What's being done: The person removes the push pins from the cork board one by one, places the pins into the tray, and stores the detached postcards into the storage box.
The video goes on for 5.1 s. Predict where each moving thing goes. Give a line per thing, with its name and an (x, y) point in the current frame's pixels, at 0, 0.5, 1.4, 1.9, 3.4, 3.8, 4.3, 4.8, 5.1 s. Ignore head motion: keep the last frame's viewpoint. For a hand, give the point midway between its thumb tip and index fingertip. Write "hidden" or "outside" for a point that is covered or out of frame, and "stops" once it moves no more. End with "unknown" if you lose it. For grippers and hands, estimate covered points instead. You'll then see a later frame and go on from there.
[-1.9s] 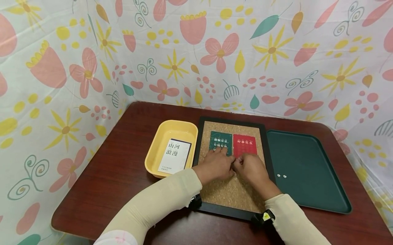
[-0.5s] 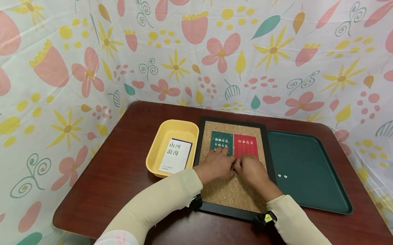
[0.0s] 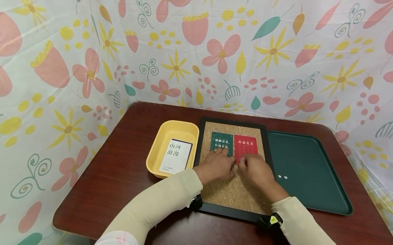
right hand: (250, 165) (258, 165) (268, 166) (272, 168) (285, 170) (288, 172) (289, 172) (287, 172) (279, 168)

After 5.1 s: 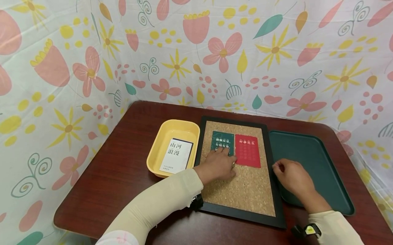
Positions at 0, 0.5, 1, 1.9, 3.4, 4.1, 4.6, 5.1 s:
left hand: (242, 167) (242, 167) (242, 167) (242, 167) (242, 159) (233, 151) (223, 148) (213, 145)
right hand: (280, 168) (269, 166) (267, 165) (267, 162) (269, 161) stops

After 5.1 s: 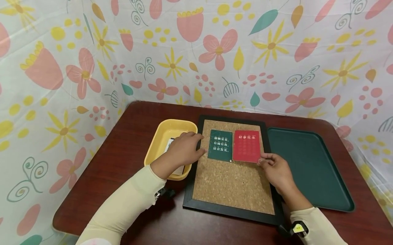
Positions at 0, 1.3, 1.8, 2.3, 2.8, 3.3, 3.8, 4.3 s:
red postcard: (246, 146) (247, 146) (244, 146) (240, 146) (239, 147) (236, 148) (232, 147) (228, 148)
left hand: (211, 144) (183, 139) (174, 138) (166, 136) (158, 137) (159, 140) stops
right hand: (268, 156) (268, 157) (265, 158) (261, 158) (259, 159) (256, 159) (253, 160) (249, 161)

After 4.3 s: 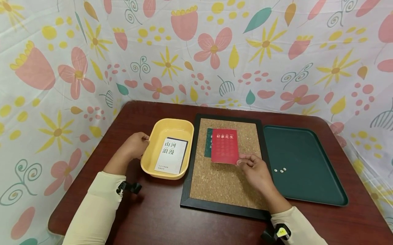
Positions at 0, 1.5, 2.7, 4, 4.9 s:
red postcard: (225, 146) (214, 146) (207, 146) (200, 147) (195, 149)
right hand: (246, 159) (235, 159) (228, 159) (221, 159) (215, 161)

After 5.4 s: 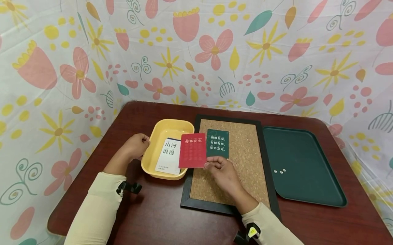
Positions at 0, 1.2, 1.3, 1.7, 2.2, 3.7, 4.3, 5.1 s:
red postcard: (193, 151) (186, 154) (184, 154) (182, 150) stops
left hand: (156, 140) (156, 140) (156, 140) (156, 140) (156, 140) (173, 136) (204, 148) (218, 160)
right hand: (212, 162) (206, 166) (206, 166) (206, 166) (208, 166) (229, 159) (233, 157) (235, 156)

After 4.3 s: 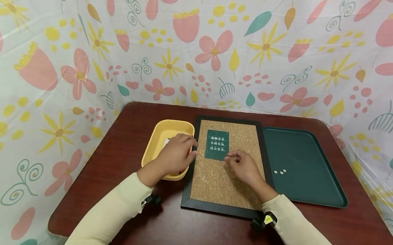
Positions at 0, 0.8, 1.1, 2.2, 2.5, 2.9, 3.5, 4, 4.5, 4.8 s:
left hand: (204, 149) (218, 161) (220, 164) (220, 172) stops

